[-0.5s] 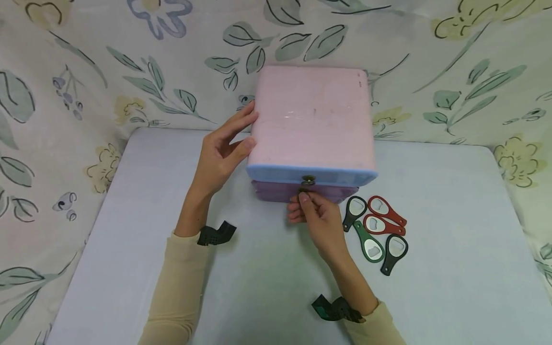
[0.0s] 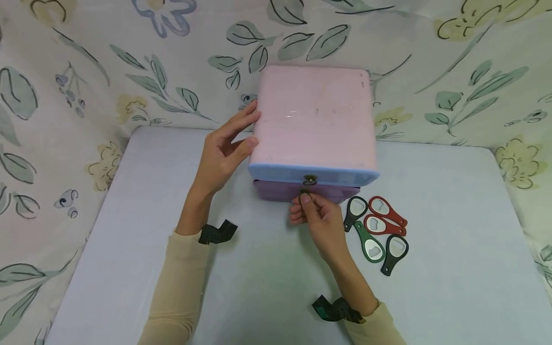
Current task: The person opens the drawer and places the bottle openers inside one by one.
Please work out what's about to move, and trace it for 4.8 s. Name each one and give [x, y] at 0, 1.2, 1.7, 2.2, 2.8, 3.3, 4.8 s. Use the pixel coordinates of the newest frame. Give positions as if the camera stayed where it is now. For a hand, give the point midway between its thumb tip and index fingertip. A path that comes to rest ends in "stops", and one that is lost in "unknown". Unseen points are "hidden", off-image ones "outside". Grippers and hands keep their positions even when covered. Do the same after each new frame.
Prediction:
purple plastic drawer: [306, 191] [306, 201] [306, 208] [307, 211] [307, 212] [306, 213] [304, 217]
right hand: [298, 201] [297, 227] [297, 240] [298, 248] [295, 250] [296, 253] [321, 267]

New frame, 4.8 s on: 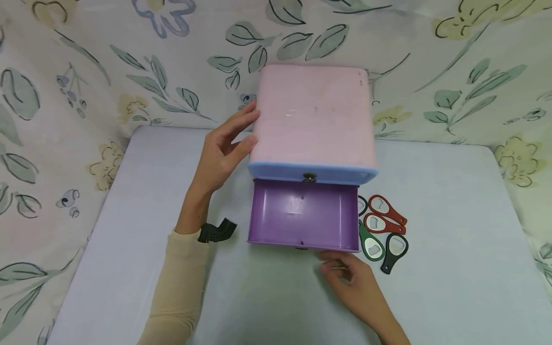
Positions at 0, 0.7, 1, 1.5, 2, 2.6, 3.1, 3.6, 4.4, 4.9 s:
green bottle opener: [369, 242] [369, 242] [369, 242] [366, 239] [367, 238] [368, 242] [369, 244] [377, 241] [386, 224] [383, 219]
right hand: [321, 265] [359, 250] [362, 246] [369, 244] [370, 246] [368, 248] [372, 249] [378, 243] [389, 232] [387, 227]

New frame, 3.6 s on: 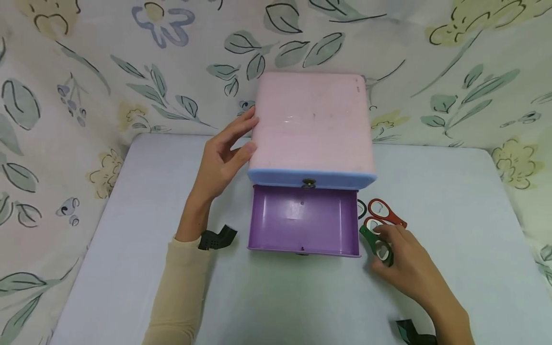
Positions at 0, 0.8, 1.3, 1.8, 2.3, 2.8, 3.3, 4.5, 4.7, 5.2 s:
green bottle opener: [377, 245] [385, 228] [382, 223] [373, 217] [343, 216] [315, 213] [295, 217] [299, 234] stops
right hand: [378, 247] [388, 236] [386, 231] [381, 226] [353, 223] [328, 219] [305, 221] [327, 223] [340, 219] [366, 215]

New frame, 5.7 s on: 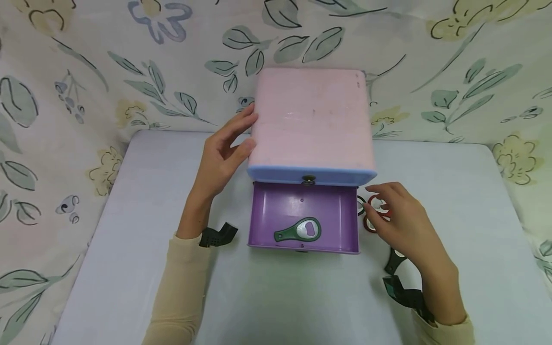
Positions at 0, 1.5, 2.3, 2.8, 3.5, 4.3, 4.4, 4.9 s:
black bottle opener: [361, 206] hidden [360, 214] [363, 214] [372, 210] [376, 206] stops
right hand: [367, 201] [352, 211] [359, 217] [359, 215] [371, 211] [375, 207] stops

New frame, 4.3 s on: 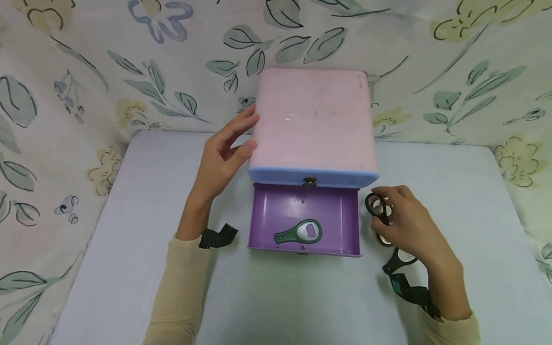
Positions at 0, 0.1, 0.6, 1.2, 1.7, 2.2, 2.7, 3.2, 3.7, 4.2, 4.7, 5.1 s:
black bottle opener: [378, 208] [379, 208] [380, 209] [382, 210] [386, 210] [389, 217] [374, 221] [342, 223] [319, 220] [309, 219] [298, 217] [291, 216]
right hand: [376, 208] [376, 208] [378, 208] [379, 209] [383, 208] [383, 217] [368, 218] [338, 224] [317, 221] [306, 221] [293, 222] [292, 218]

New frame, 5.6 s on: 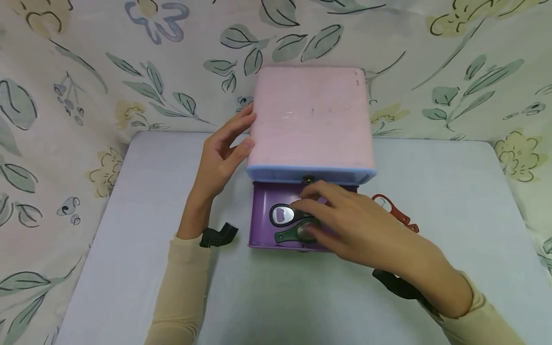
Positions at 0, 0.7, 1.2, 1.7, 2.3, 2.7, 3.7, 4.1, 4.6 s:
red bottle opener: [391, 208] [391, 208] [391, 208] [391, 208] [391, 208] [390, 206] [382, 207] [381, 205] [378, 204]
right hand: [299, 222] [346, 217] [372, 210] [373, 205] [372, 203] [378, 202] [381, 207] stops

